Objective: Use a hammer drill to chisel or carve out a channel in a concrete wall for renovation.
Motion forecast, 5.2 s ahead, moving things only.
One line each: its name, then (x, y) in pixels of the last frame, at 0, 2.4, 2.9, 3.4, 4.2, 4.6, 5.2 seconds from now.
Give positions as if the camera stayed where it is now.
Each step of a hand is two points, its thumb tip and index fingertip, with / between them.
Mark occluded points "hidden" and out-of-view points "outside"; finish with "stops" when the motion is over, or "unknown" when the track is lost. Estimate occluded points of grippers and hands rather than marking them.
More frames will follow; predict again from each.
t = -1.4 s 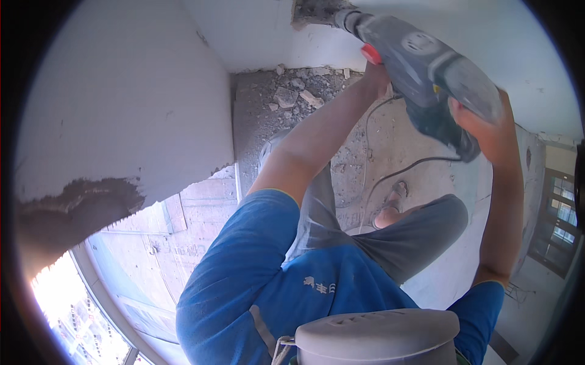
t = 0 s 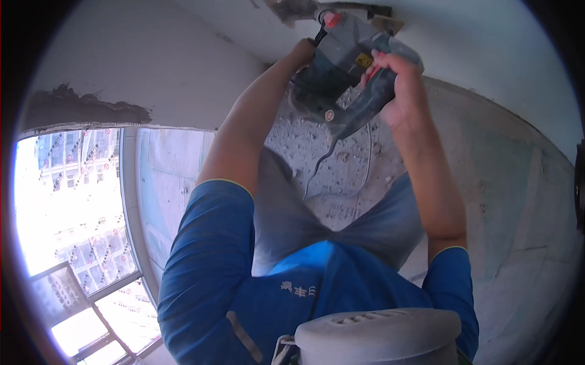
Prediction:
gray corded hammer drill: (350, 64) (306, 83) (319, 84) (346, 84) (329, 93) (304, 91) (315, 88)
right hand: (381, 57)/(374, 54) (285, 134)/(298, 112) (304, 138)/(316, 120) (349, 126)/(360, 115) (322, 139)/(333, 131) (299, 143)/(314, 126) (307, 146)/(327, 125)

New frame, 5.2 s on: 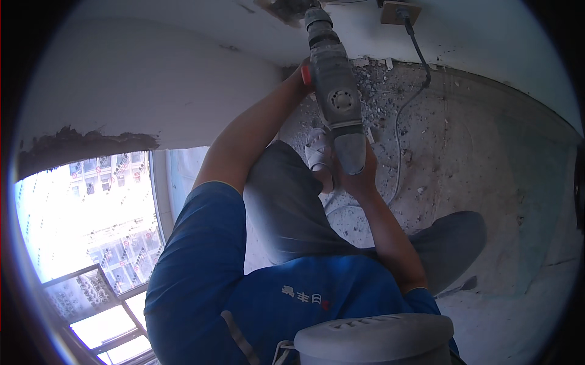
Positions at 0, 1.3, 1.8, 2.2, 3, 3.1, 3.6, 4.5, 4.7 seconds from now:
gray corded hammer drill: (336, 91) (361, 74) (365, 79) (356, 83) (337, 95) (330, 95) (327, 93) (338, 89) (337, 88)
left hand: (338, 56)/(344, 55) (344, 39)/(354, 42) (344, 42)/(352, 44) (334, 41)/(342, 43) (312, 68)/(308, 61) (304, 69)/(300, 61) (306, 66)/(302, 59) (310, 64)/(304, 57) (309, 61)/(303, 55)
right hand: (328, 160)/(349, 136) (374, 128)/(384, 114) (384, 134)/(394, 120) (367, 134)/(380, 122) (369, 135)/(367, 121) (357, 138)/(356, 124) (355, 134)/(355, 121) (373, 121)/(370, 117) (371, 120)/(368, 114)

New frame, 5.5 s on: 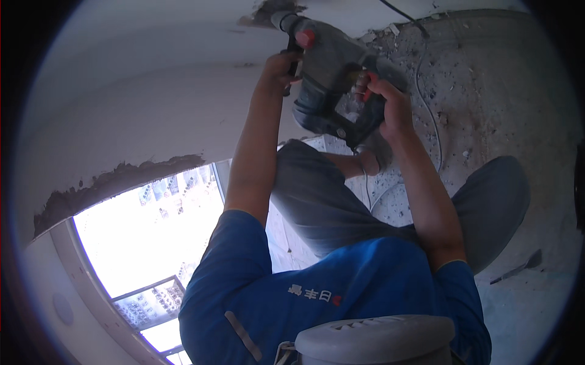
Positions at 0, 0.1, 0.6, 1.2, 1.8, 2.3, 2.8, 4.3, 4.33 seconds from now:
gray corded hammer drill: (333, 69) (339, 72) (318, 60) (302, 66) (309, 69) (321, 64) (305, 71) (348, 36) (349, 34)
left hand: (301, 56)/(299, 54) (306, 58)/(303, 58) (292, 45)/(301, 44) (288, 44)/(298, 41) (292, 45)/(303, 42) (303, 42)/(312, 40) (294, 44)/(303, 42) (321, 16)/(337, 12) (324, 16)/(340, 12)
right hand: (371, 82)/(366, 75) (380, 86)/(375, 76) (340, 90)/(340, 81) (315, 114)/(322, 99) (328, 117)/(332, 100) (337, 116)/(342, 97) (322, 119)/(326, 103) (379, 69)/(383, 54) (382, 67)/(386, 51)

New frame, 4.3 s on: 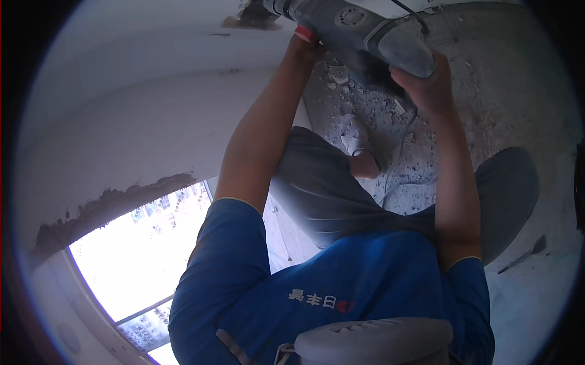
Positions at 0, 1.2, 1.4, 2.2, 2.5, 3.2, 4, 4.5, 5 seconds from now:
gray corded hammer drill: (349, 31) (333, 45) (341, 56) (333, 71) (331, 61) (330, 52) (328, 65) (332, 65) (326, 67)
left hand: (319, 13)/(335, 9) (308, 18)/(321, 15) (316, 22)/(326, 24) (315, 35)/(321, 34) (309, 28)/(316, 26) (310, 26)/(318, 25) (333, 38)/(342, 38) (323, 28)/(328, 26) (322, 38)/(326, 34)
right hand: (391, 66)/(394, 49) (370, 95)/(378, 77) (376, 117)/(386, 95) (354, 136)/(363, 109) (359, 125)/(365, 100) (363, 110)/(371, 87) (348, 129)/(353, 101) (342, 136)/(347, 110) (332, 142)/(331, 113)

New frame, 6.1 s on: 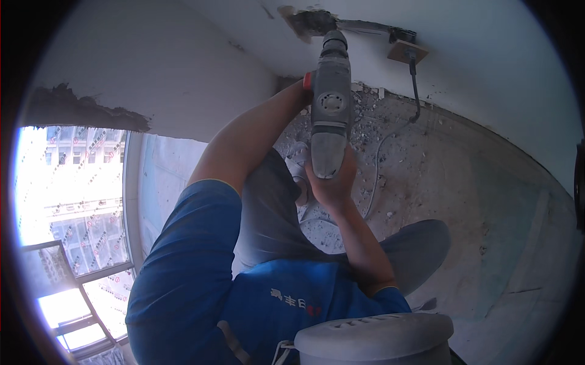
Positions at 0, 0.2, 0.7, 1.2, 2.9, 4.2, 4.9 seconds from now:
gray corded hammer drill: (332, 102) (330, 104) (350, 104) (352, 102) (349, 110) (270, 75) (226, 67)
left hand: (348, 77)/(352, 77) (344, 73)/(349, 74) (344, 77)/(350, 78) (338, 90)/(340, 91) (88, 100)/(79, 88) (340, 79)/(340, 85) (302, 44)/(298, 52)
right hand: (310, 162)/(327, 142) (307, 162)/(321, 143) (337, 152)/(350, 139) (348, 158)/(358, 144) (335, 149)/(351, 138) (193, 135)/(219, 101) (170, 113)/(190, 110)

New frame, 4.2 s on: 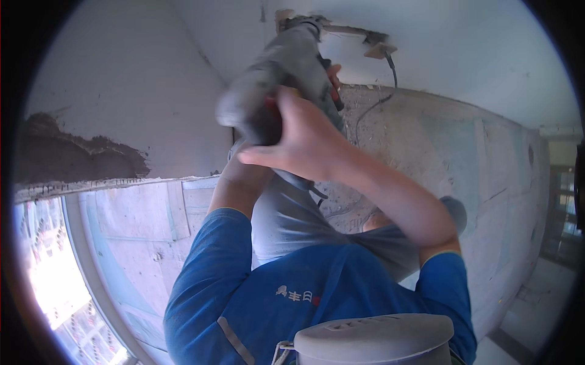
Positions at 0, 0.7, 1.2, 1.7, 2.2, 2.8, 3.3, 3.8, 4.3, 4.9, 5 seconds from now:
gray corded hammer drill: (291, 78) (242, 70) (245, 70) (241, 59) (240, 58) (292, 84) (324, 111) (307, 110) (343, 111) (273, 63) (282, 40)
left hand: (335, 77)/(331, 83) (312, 46)/(308, 54) (309, 44)/(304, 51) (314, 43)/(307, 48) (311, 42)/(307, 46) (325, 92)/(317, 94) (316, 84)/(312, 87) (318, 82)/(317, 83) (334, 88)/(332, 83) (324, 108)/(319, 118) (312, 71)/(323, 70)
right hand: (249, 155)/(267, 106) (171, 141)/(197, 131) (173, 125)/(195, 120) (161, 108)/(184, 102) (156, 105)/(179, 98) (263, 156)/(271, 119) (301, 183)/(303, 170) (280, 174)/(283, 159) (332, 159)/(337, 147) (215, 119)/(234, 92) (212, 85)/(235, 70)

